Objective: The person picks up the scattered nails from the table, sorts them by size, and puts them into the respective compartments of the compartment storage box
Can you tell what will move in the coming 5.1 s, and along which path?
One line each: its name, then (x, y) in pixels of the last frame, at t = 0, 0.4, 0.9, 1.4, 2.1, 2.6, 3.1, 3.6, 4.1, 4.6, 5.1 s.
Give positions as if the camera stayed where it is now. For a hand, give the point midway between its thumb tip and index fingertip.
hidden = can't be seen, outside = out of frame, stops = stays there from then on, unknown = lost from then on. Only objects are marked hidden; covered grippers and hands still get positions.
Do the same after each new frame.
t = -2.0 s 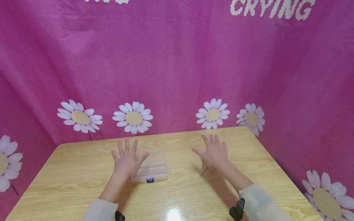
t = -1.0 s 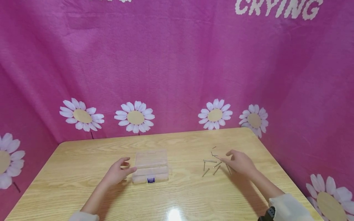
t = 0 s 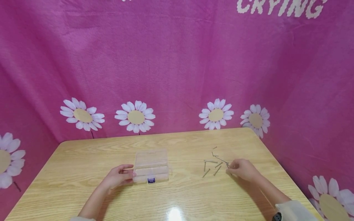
long metal nail: (229, 171) (229, 170) (228, 168) (227, 164) (221, 163) (214, 161) (204, 162) (195, 161) (184, 161) (176, 163) (168, 165)
right hand: (228, 167) (228, 168) (229, 167) (228, 165) (223, 163) (217, 161) (207, 160) (198, 159) (188, 160) (180, 162) (173, 164)

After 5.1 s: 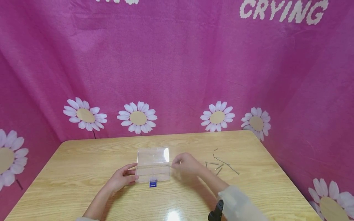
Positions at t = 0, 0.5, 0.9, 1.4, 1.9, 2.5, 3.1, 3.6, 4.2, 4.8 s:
long metal nail: (170, 166) (160, 168) (153, 170) (147, 172) (142, 173) (142, 176) (144, 178) stops
right hand: (175, 164) (165, 166) (159, 168) (153, 170) (149, 171) (149, 173) (150, 171) (157, 168) (168, 166) (184, 163)

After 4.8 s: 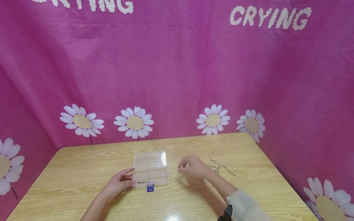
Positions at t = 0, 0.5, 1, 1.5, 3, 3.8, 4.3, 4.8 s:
long metal nail: (217, 169) hidden hidden hidden (215, 169) (208, 167) (199, 165) (190, 165)
right hand: (180, 166) (196, 165) (206, 165) (215, 164) (218, 167) (211, 163) (202, 162) (194, 162)

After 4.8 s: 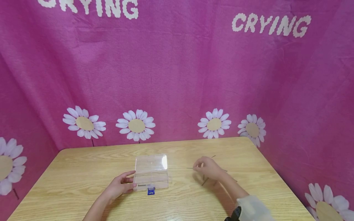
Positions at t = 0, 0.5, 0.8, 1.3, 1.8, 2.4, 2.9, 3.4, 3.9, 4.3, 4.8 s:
long metal nail: (191, 168) (180, 169) (172, 169) (162, 173) (152, 177) (143, 182) (143, 185) (143, 188) stops
right hand: (195, 165) (185, 166) (177, 167) (168, 170) (160, 174) (151, 179) (150, 179) (151, 177) (157, 175) (163, 175) (173, 173)

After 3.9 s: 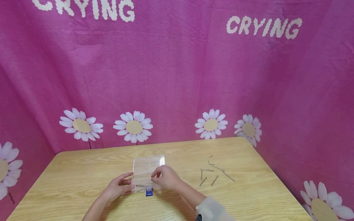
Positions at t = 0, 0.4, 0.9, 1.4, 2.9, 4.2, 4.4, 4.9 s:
long metal nail: (203, 182) (203, 182) (203, 182) hidden (203, 182) (201, 178) (199, 177) (193, 175)
right hand: (155, 176) (161, 176) (170, 173) (184, 172) (205, 176) (204, 174) (203, 174) (198, 173)

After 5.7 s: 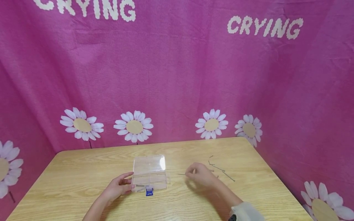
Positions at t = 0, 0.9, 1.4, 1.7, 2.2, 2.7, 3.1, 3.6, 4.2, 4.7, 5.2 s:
long metal nail: (183, 174) (173, 175) (164, 178) (159, 178) (151, 181) (145, 182) (142, 183) stops
right hand: (187, 172) (178, 172) (170, 174) (165, 175) (159, 177) (154, 179) (151, 180) (148, 180) (147, 180) (151, 178) (157, 174)

